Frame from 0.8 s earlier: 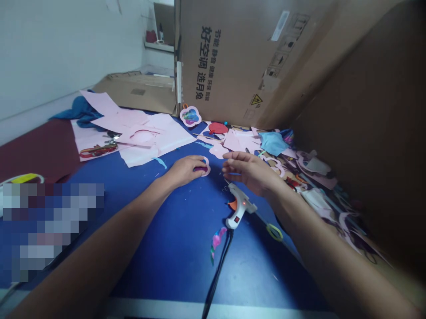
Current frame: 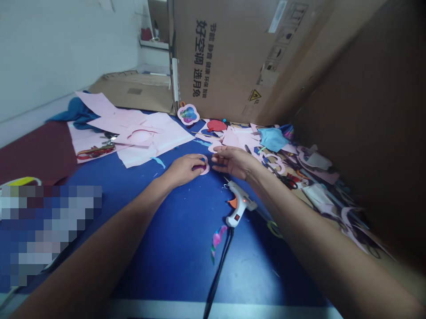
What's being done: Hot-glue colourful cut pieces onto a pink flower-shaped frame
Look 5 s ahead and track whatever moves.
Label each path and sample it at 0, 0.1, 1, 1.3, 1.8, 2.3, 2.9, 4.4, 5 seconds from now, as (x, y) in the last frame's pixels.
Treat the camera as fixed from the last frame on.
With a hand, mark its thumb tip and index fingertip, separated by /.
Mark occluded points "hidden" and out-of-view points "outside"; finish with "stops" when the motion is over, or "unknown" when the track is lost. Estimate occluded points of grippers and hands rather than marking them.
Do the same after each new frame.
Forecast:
white hot glue gun: (240, 199) (240, 199) (240, 199) (240, 199) (240, 199) (240, 199) (240, 199) (251, 180) (232, 170)
right hand: (216, 155)/(216, 149) (215, 155)/(215, 149) (224, 167)/(214, 169) (228, 170)/(213, 171) (226, 170)/(211, 171) (225, 170)/(209, 169) (222, 168)/(207, 166) (245, 179)/(237, 192) (224, 172)/(222, 183)

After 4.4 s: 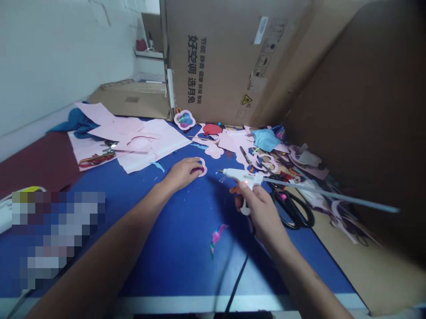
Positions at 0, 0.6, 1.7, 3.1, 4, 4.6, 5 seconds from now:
white hot glue gun: (244, 179) (227, 171) stops
right hand: (239, 178)/(233, 191) (220, 174)/(220, 184) (218, 174)/(219, 184) (218, 175)/(217, 181) (221, 175)/(220, 185) (219, 174)/(218, 183) (218, 174)/(217, 181)

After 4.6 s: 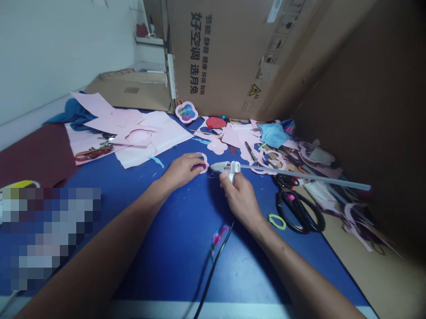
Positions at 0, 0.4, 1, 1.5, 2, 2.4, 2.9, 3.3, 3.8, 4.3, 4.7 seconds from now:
white hot glue gun: (229, 168) (228, 167) (227, 168) (227, 166) (228, 170) (238, 205) (237, 210) stops
right hand: (222, 172)/(220, 181) (221, 171)/(220, 179) (221, 173)/(219, 179) (220, 172)/(219, 178) (221, 174)/(221, 184) (239, 204)/(232, 216) (243, 185)/(221, 175) (223, 174)/(205, 168) (222, 174)/(208, 169) (220, 171)/(209, 167) (220, 170)/(208, 166)

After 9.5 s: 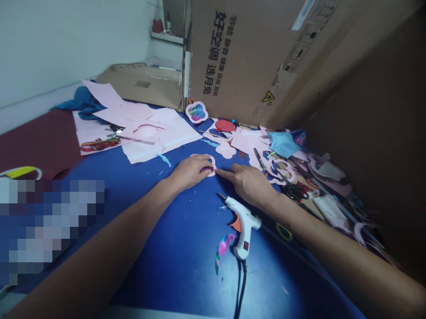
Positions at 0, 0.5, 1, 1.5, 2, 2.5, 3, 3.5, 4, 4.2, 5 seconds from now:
left hand: (209, 170)/(214, 170) (210, 170)/(214, 170) (209, 170)/(214, 169) (208, 170)/(214, 170) (208, 164)/(213, 163) (197, 156)/(195, 156) (195, 162)/(189, 151) (189, 164)/(191, 148) (190, 152)/(188, 139) (211, 165)/(210, 160) (209, 167)/(213, 165)
right hand: (233, 177)/(217, 170) (232, 178)/(215, 172) (232, 169)/(216, 163) (249, 177)/(229, 165) (196, 232)/(186, 223) (208, 235)/(197, 227) (210, 235)/(199, 225) (208, 236)/(197, 227) (205, 236)/(197, 228) (206, 236)/(196, 228) (206, 238)/(198, 236)

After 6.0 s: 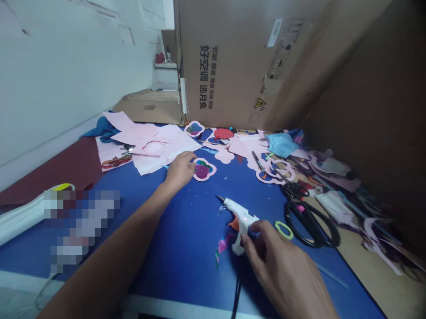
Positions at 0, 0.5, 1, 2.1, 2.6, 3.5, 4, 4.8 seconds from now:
white hot glue gun: (242, 219) (239, 216) (262, 204) (242, 187) (238, 189) (233, 187) stops
pink flower frame with purple centre: (202, 170) (201, 170) (207, 171) (204, 180) (205, 182) stops
left hand: (192, 164)/(198, 160) (191, 165)/(194, 159) (201, 168)/(209, 162) (201, 179)/(210, 177) (201, 182)/(212, 178) stops
right hand: (246, 233)/(251, 237) (246, 231)/(248, 230) (261, 220)/(262, 217) (233, 190)/(231, 201) (227, 188)/(230, 203) (222, 189)/(225, 203) stops

